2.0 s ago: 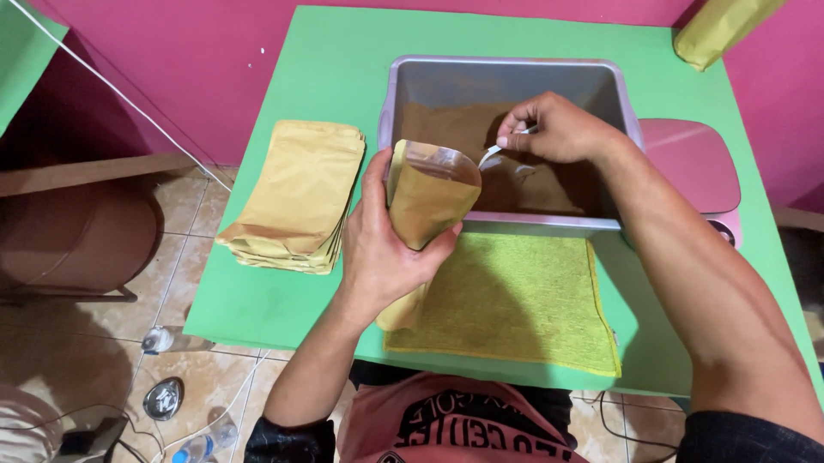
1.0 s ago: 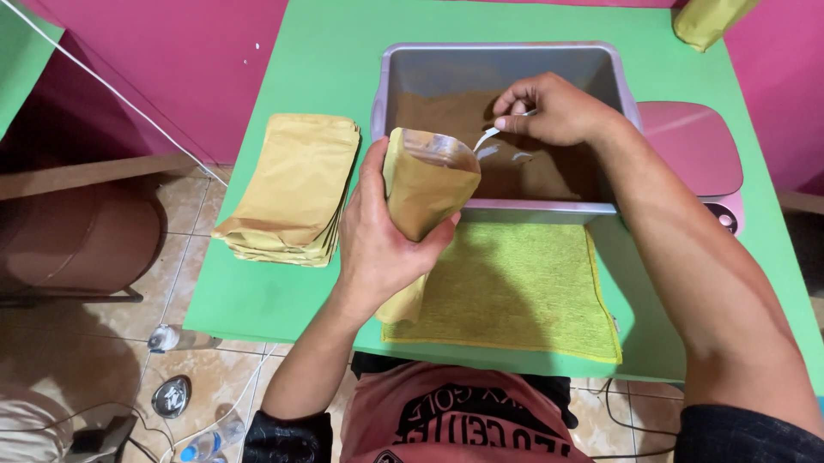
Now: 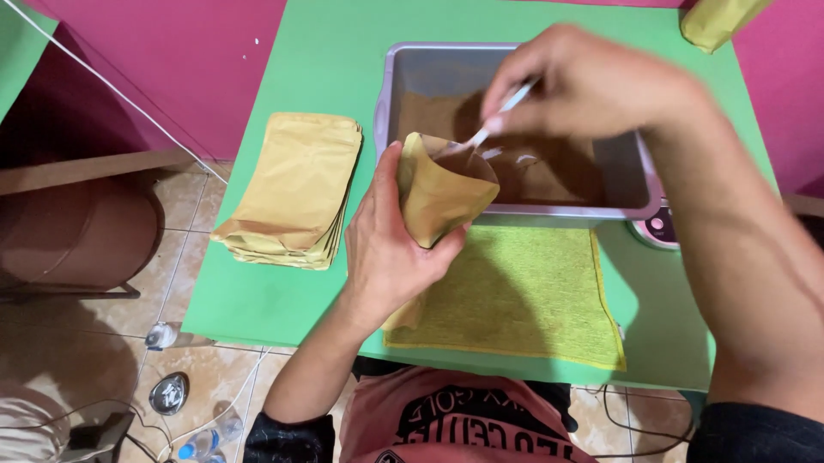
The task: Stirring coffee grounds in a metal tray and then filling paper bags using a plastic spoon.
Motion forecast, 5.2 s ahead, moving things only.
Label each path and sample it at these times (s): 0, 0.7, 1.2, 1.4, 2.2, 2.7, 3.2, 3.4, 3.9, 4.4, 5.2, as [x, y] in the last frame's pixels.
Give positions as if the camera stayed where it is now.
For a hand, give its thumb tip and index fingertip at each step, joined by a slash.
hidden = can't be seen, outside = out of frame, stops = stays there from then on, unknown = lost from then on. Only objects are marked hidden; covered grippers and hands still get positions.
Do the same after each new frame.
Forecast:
white plastic spoon: [487, 131] [489, 123] [497, 127] [499, 125] [534, 83] [452, 151] [529, 91] [487, 135] [494, 126] [506, 101] [456, 159]
right hand: [492, 131]/[488, 125] [500, 121]/[489, 118] [496, 125]/[495, 126] [501, 122]/[504, 124] [546, 77]/[542, 74] [458, 150]/[457, 149] [540, 84]/[536, 83] [500, 127]/[489, 131] [498, 122]/[499, 122] [515, 96]/[514, 94] [465, 154]/[463, 157]

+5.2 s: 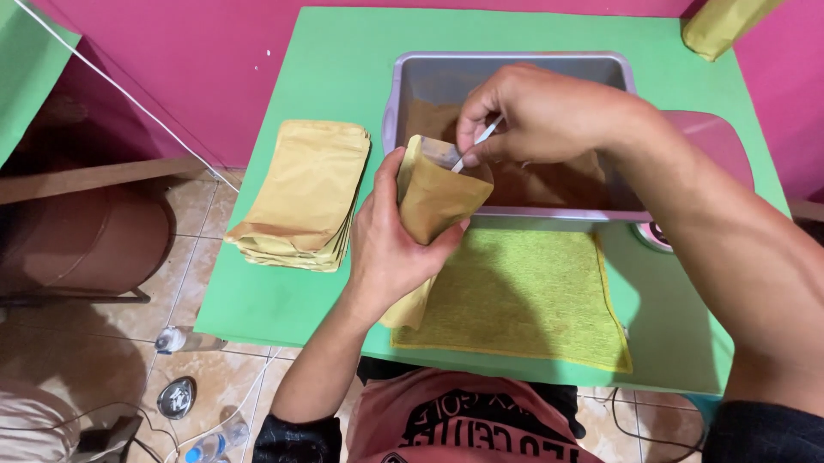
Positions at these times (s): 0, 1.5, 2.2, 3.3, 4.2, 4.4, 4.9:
white plastic spoon: [462, 162] [504, 132] [520, 108] [519, 86] [515, 120] [527, 110] [504, 120]
right hand: [471, 157]/[469, 160] [509, 130]/[510, 131] [530, 103]/[528, 101] [533, 84]/[531, 84] [521, 116]/[519, 113] [537, 105]/[534, 103] [513, 111]/[511, 113]

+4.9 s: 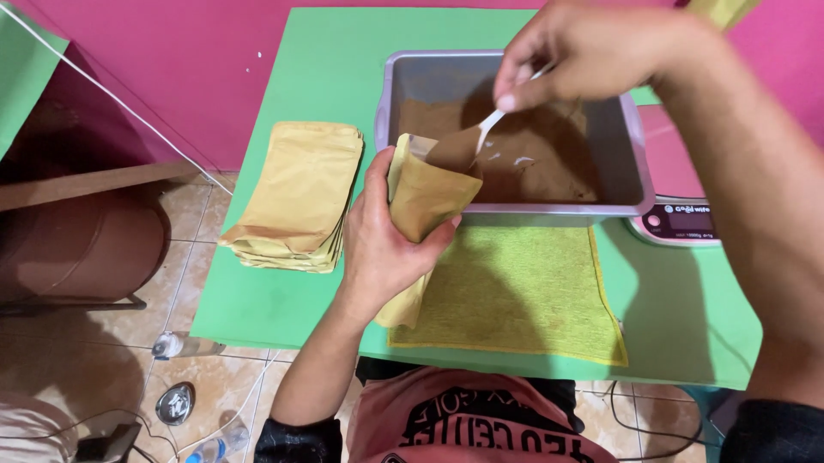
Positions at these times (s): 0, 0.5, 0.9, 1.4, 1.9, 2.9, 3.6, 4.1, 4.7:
open yellow-brown paper pouch: [422, 215] [422, 214] [421, 215] [422, 215] [421, 215] [421, 215] [418, 217] [369, 243] [408, 224]
white plastic spoon: [496, 117] [464, 145] [527, 100] [468, 149] [491, 126] [453, 162] [502, 162] [500, 162] [522, 120]
left hand: [454, 219]/[391, 147] [453, 220]/[389, 147] [452, 222]/[389, 148] [452, 223]/[387, 150] [453, 221]/[390, 149] [454, 219]/[391, 148] [448, 226]/[384, 152] [419, 257]/[303, 209] [438, 227]/[368, 152]
right hand: [504, 108]/[503, 110] [475, 141]/[471, 137] [539, 96]/[537, 99] [474, 161]/[472, 161] [496, 122]/[499, 122] [462, 154]/[461, 161] [517, 154]/[510, 156] [515, 157]/[506, 159] [533, 115]/[528, 112]

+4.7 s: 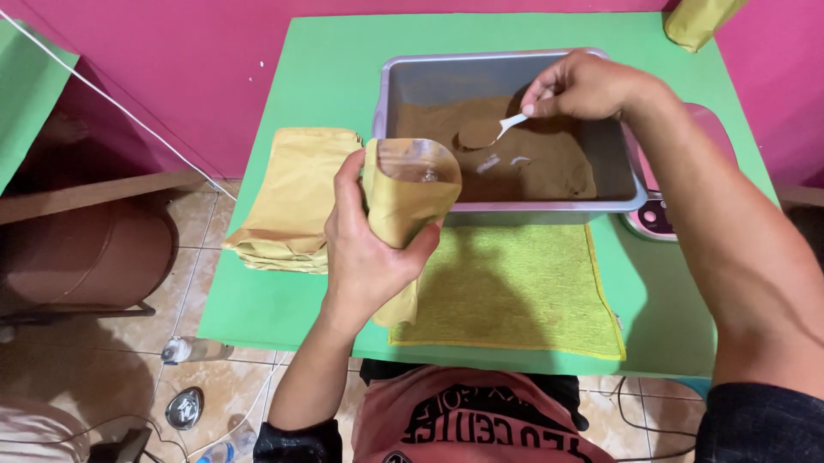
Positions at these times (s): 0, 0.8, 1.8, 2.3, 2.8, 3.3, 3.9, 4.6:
open yellow-brown paper pouch: [403, 221] [406, 213] [404, 212] [404, 212] [404, 212] [399, 215] [463, 215] [491, 230]
white plastic spoon: [516, 120] [441, 158] [474, 161] [511, 113] [465, 117] [478, 100] [580, 152] [587, 148]
left hand: [433, 224]/[363, 153] [436, 214]/[374, 147] [433, 213]/[369, 144] [434, 211]/[369, 150] [433, 211]/[372, 148] [429, 214]/[360, 151] [493, 240]/[408, 169] [450, 268]/[438, 270]
right hand: [527, 115]/[523, 112] [450, 154]/[446, 154] [479, 157]/[475, 152] [521, 108]/[519, 108] [477, 105]/[476, 107] [496, 96]/[495, 95] [584, 116]/[590, 126] [515, 270]/[518, 272]

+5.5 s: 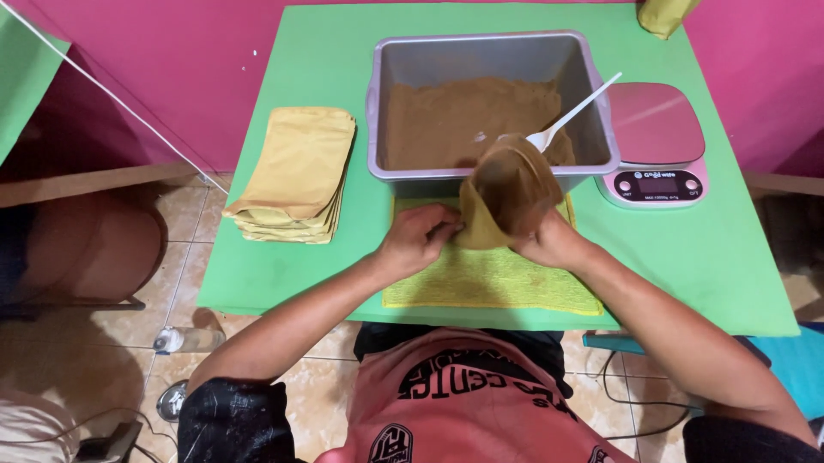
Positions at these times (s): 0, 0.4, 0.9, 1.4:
open yellow-brown paper pouch: [507, 195] [501, 246] [475, 194] [445, 198]
left hand: [453, 224]/[461, 223] [441, 217]/[449, 219] [468, 258]/[449, 204] [461, 247]/[446, 179]
right hand: [493, 230]/[494, 226] [514, 228]/[509, 220] [498, 240]/[502, 241] [478, 243]/[472, 236]

